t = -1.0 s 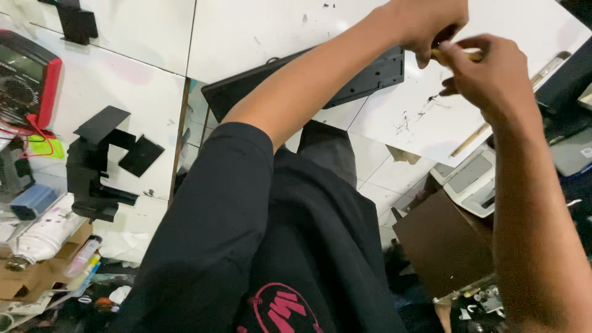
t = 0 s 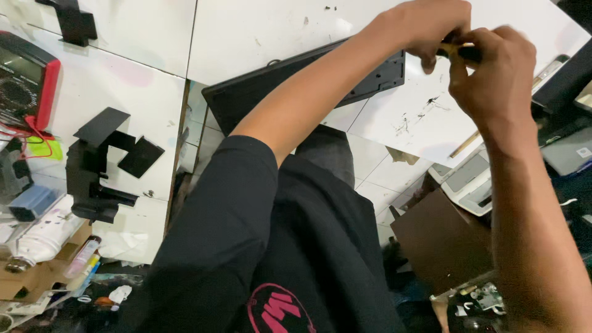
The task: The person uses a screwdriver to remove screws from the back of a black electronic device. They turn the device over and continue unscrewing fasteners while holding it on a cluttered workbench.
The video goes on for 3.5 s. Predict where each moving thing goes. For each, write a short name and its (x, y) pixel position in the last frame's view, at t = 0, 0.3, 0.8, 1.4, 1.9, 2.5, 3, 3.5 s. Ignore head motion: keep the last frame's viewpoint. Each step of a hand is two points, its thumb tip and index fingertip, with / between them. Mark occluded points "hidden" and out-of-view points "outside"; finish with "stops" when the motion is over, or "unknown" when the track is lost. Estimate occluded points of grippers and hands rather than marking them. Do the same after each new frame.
yellow and black screwdriver: (450, 50) (449, 53) (448, 59) (442, 69) (444, 70) (448, 74) (427, 78) (419, 76)
left hand: (428, 85)/(444, 64) (417, 81)/(451, 48) (416, 73)/(449, 40) (394, 44)/(404, 27) (394, 44)/(404, 27) (388, 25)/(391, 49) (397, 38)/(398, 53) (387, 58)/(384, 42)
right hand: (459, 62)/(458, 47) (462, 57)/(458, 58) (456, 68)/(461, 59) (454, 81)/(456, 72) (460, 79)/(459, 73) (466, 86)/(463, 81) (432, 99)/(434, 94) (419, 98)/(423, 89)

